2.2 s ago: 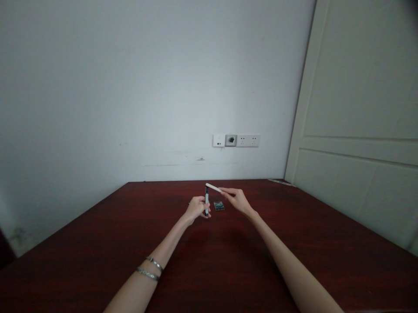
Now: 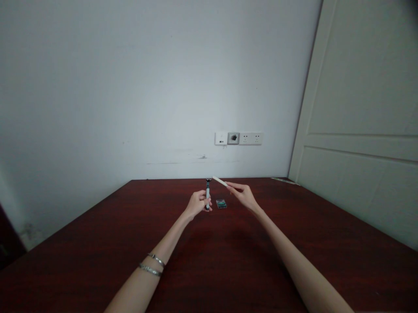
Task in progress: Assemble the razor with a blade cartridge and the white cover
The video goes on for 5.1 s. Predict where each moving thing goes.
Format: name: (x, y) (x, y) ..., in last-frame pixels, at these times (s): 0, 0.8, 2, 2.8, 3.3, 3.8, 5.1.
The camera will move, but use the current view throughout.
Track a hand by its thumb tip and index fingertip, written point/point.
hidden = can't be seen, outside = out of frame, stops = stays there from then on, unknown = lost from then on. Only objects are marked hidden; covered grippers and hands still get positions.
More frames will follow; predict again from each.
long white brush-like stick: (227, 185) (227, 185) (225, 184) (226, 186) (216, 203) (223, 196) (218, 202)
right hand: (228, 187)/(224, 183) (229, 188)/(225, 183) (230, 186)/(223, 182) (228, 192)/(221, 189) (218, 198)/(216, 207) (221, 196)/(219, 203) (219, 199)/(218, 207)

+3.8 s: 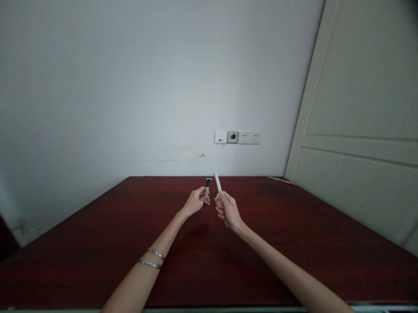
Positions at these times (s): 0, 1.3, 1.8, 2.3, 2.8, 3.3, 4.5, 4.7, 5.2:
long white brush-like stick: (221, 194) (216, 200) (217, 199) (218, 190) (214, 200) (218, 194) (210, 201) (216, 192) (215, 196)
right hand: (220, 193)/(217, 201) (217, 196)/(216, 205) (218, 198)/(216, 206) (218, 192)/(215, 200) (215, 197)/(214, 206) (218, 195)/(215, 203) (212, 198)/(210, 207) (215, 196)/(212, 204) (216, 196)/(214, 204)

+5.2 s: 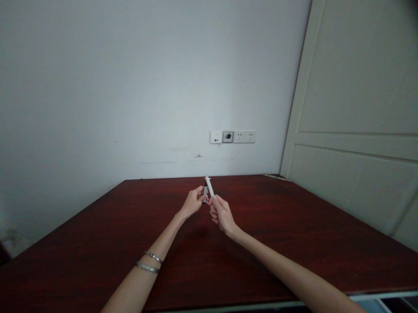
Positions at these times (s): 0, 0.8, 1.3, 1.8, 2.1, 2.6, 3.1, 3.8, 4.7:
long white brush-like stick: (213, 196) (213, 197) (215, 196) (213, 192) (214, 191) (221, 184) (222, 184) (223, 180) (212, 186)
right hand: (213, 195)/(211, 204) (213, 195)/(211, 204) (216, 195)/(213, 203) (212, 194)/(210, 202) (214, 193)/(211, 201) (222, 184)/(221, 193) (229, 188)/(218, 183) (226, 183)/(217, 179) (216, 187)/(211, 180)

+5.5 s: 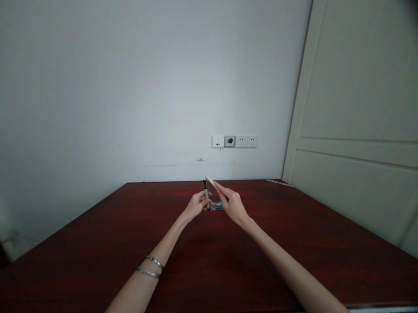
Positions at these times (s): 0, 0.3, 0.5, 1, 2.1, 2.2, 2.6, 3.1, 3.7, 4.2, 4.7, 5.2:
long white brush-like stick: (216, 187) (218, 186) (209, 192) (217, 185) (217, 185) (219, 184) (219, 181) (221, 187) (220, 189) (219, 188) (220, 194) (217, 193)
right hand: (219, 194)/(213, 184) (221, 192)/(215, 182) (216, 198)/(210, 189) (222, 191)/(216, 182) (222, 188)/(214, 181) (225, 187)/(218, 181) (223, 184)/(217, 178) (223, 189)/(217, 183) (224, 191)/(215, 186) (223, 192)/(215, 187) (223, 195)/(215, 190) (217, 190)/(217, 194)

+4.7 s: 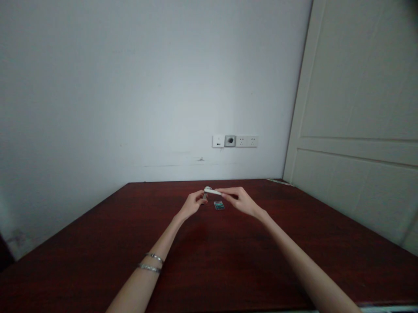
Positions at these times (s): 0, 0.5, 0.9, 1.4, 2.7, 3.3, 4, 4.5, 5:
left hand: (206, 201)/(208, 199) (209, 199)/(208, 197) (209, 200)/(207, 198) (210, 200)/(208, 198) (210, 198)/(210, 196) (210, 198)/(212, 189) (211, 198)/(211, 195) (210, 199)/(210, 195) (206, 198)/(206, 195)
right hand: (223, 195)/(214, 190) (217, 190)/(217, 194) (214, 196)/(215, 202) (214, 193)/(215, 200) unknown

